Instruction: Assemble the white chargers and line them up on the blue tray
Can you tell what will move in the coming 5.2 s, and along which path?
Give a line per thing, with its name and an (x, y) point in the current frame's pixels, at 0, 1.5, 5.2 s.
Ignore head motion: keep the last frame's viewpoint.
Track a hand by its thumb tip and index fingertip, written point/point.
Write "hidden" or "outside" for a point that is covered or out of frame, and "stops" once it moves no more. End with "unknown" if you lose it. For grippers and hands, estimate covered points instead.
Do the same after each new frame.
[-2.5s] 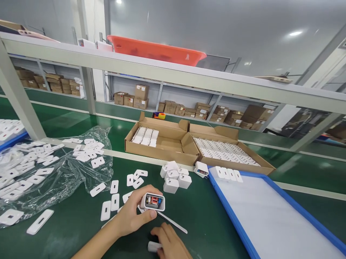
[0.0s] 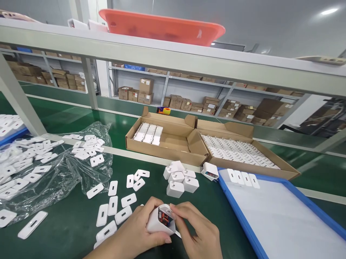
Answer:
white charger body: (161, 220) (148, 217) (262, 187)
white slotted charger cover: (167, 210) (152, 211) hidden
left hand: (169, 238)/(163, 214) (154, 221)/(150, 207) unknown
right hand: (176, 212)/(169, 211) (160, 247)/(157, 212) (264, 182)/(263, 182)

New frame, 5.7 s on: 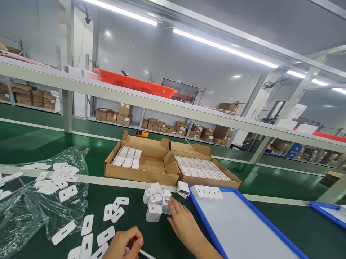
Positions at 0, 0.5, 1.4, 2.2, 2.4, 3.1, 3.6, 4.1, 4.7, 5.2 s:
white charger body: (167, 206) outside (134, 238) outside outside (136, 250) (133, 242) (132, 238) (128, 235) (135, 250)
white slotted charger cover: hidden (116, 242) (150, 216) (149, 257) (152, 255) (142, 228) (139, 224) (136, 225) (133, 221) (141, 239)
left hand: (145, 235)/(140, 248) outside/(150, 231) (142, 252)/(135, 239) outside/(127, 257) outside/(130, 258) (144, 254)/(144, 237) (142, 242)/(137, 227) (140, 240)/(135, 225) (128, 227)/(123, 224) (135, 242)/(131, 238)
right hand: (171, 217)/(164, 207) (146, 232)/(144, 239) (149, 208)/(141, 219) (140, 248)/outside (138, 248)/outside (144, 231)/(138, 230) (147, 232)/(138, 219) (145, 233)/(134, 220) (131, 257)/(134, 224) (138, 252)/(139, 243)

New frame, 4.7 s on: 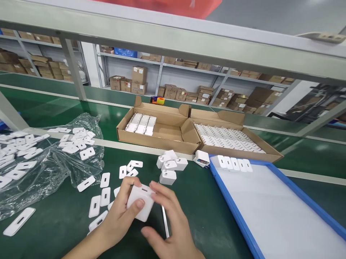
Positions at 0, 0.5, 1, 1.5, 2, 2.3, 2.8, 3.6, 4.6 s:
white charger body: (140, 203) (146, 222) (266, 189) (262, 172) (257, 170) (255, 169) (258, 167) stops
white charger body: (168, 177) (168, 177) (168, 177) (168, 177) (168, 177) (168, 177) (164, 184) (122, 187) (152, 208)
white slotted charger cover: (145, 191) (155, 208) hidden hidden hidden hidden hidden hidden hidden
left hand: (140, 195)/(137, 189) (148, 209)/(145, 202) (152, 205)/(152, 214) unknown
right hand: (144, 222)/(147, 193) (152, 220)/(153, 212) (272, 191)/(281, 201) (266, 171)/(266, 172) (264, 167)/(262, 170) (250, 155)/(248, 156) (167, 180)/(168, 173) unknown

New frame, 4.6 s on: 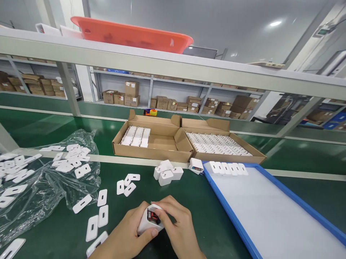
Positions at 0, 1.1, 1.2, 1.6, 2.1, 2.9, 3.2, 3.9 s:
white charger body: (150, 219) (148, 221) (148, 221) (145, 219) (146, 221) (148, 214) (150, 206) (151, 207)
white slotted charger cover: (155, 207) (153, 210) (153, 210) (149, 212) (151, 209) (148, 216) (150, 211) (151, 208)
left hand: (158, 226)/(152, 223) (157, 224)/(148, 225) (157, 222)/(149, 224) (153, 220)/(151, 214) (149, 214)/(148, 212) (148, 203)/(154, 203) (147, 204)/(151, 199) (149, 201)/(151, 199)
right hand: (156, 206)/(148, 210) (159, 211)/(149, 208) (159, 211)/(151, 211) (155, 212)/(149, 217) (150, 222)/(150, 205) (155, 224)/(147, 227) (157, 205)/(153, 197) (157, 200)/(151, 201)

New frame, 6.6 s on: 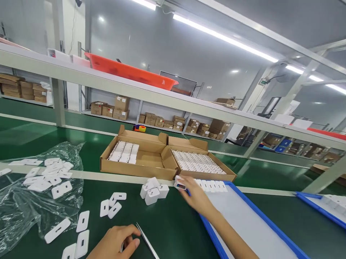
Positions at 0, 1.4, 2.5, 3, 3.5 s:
white charger body: (163, 191) (126, 215) (135, 232) (136, 227) (131, 233)
white slotted charger cover: hidden (140, 226) (145, 213) (140, 217) (134, 221)
left hand: (139, 238)/(143, 240) (127, 225)/(125, 200) (143, 244)/(135, 235) (148, 238)/(141, 229) (130, 223)/(127, 210)
right hand: (182, 188)/(177, 181) (135, 227)/(132, 228) (150, 212)/(147, 197) (144, 220)/(137, 221) (136, 235)/(128, 224)

